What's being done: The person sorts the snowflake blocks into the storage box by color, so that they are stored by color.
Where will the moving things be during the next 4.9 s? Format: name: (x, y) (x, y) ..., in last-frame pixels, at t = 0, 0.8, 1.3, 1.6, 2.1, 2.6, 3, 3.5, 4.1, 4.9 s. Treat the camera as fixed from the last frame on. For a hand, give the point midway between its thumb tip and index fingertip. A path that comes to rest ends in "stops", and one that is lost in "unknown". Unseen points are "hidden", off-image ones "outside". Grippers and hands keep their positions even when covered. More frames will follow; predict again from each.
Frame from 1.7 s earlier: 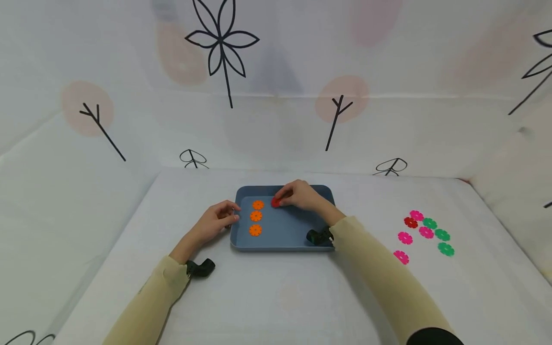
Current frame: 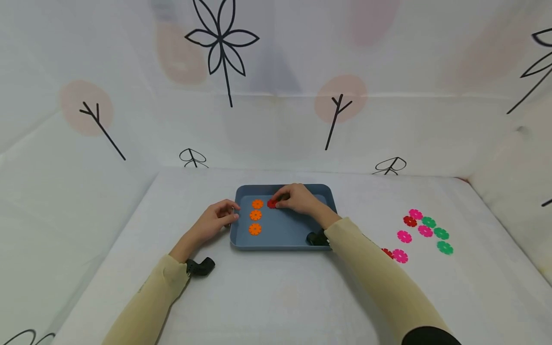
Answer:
red snowflake block: (386, 253) (386, 253) (386, 253) (386, 253) (386, 253) (386, 253) (386, 253) (380, 246) stops
right hand: (281, 204) (285, 197) (316, 188) (345, 196) (380, 228) (390, 241) (388, 247) stops

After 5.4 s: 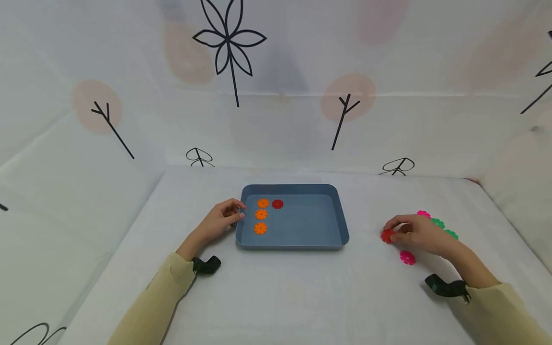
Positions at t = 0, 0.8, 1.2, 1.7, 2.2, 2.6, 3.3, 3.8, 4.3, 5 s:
red snowflake block: (388, 236) (375, 211) (355, 200) (332, 197) (308, 201) (294, 204) (285, 214) (282, 214) stops
right hand: (395, 236) (383, 212) (365, 201) (340, 198) (316, 201) (302, 203) (293, 215) stops

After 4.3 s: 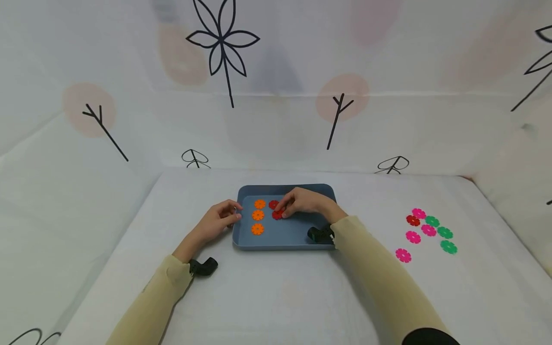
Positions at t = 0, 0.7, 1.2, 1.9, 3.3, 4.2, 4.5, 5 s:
right hand: (288, 214) (285, 216) (285, 214) (322, 197) (422, 223) (424, 224) (424, 223) (427, 218)

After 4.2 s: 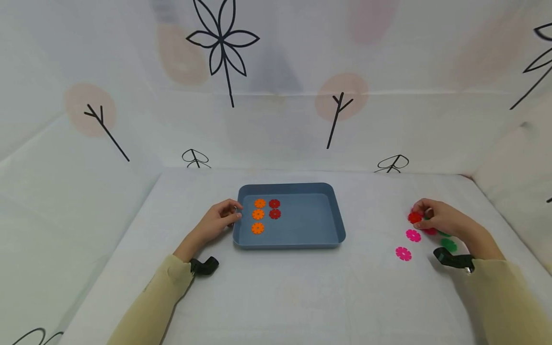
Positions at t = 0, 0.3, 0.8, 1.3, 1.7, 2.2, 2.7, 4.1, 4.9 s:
red snowflake block: (415, 218) (415, 218) (417, 216) (412, 208) (382, 204) (335, 195) (297, 201) (278, 226) (276, 227)
right hand: (424, 222) (424, 221) (427, 216) (424, 207) (393, 202) (347, 192) (306, 198) (285, 221) (286, 227)

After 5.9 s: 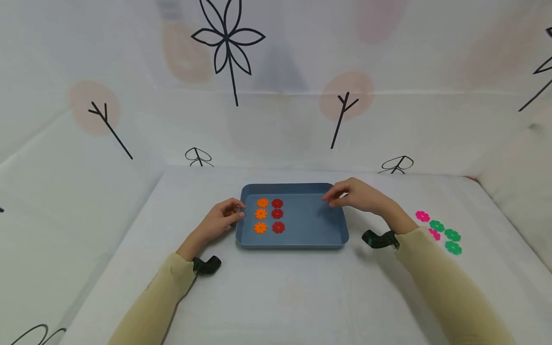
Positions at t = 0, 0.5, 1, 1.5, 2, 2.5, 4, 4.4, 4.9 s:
green snowflake block: (453, 247) (453, 247) (453, 247) (453, 247) (453, 247) (456, 247) (458, 245) (442, 232) (388, 213)
right hand: (335, 203) (385, 225) (408, 250) (434, 240) (461, 247) (461, 247) (466, 238) (449, 226) (398, 209)

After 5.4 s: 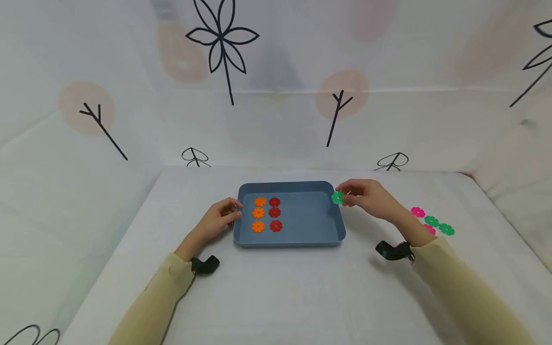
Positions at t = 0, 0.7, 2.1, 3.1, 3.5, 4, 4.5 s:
green snowflake block: (338, 197) (299, 197) (290, 200) stops
right hand: (349, 196) (306, 193) (300, 199) (300, 201) (300, 194) (326, 179) (405, 190)

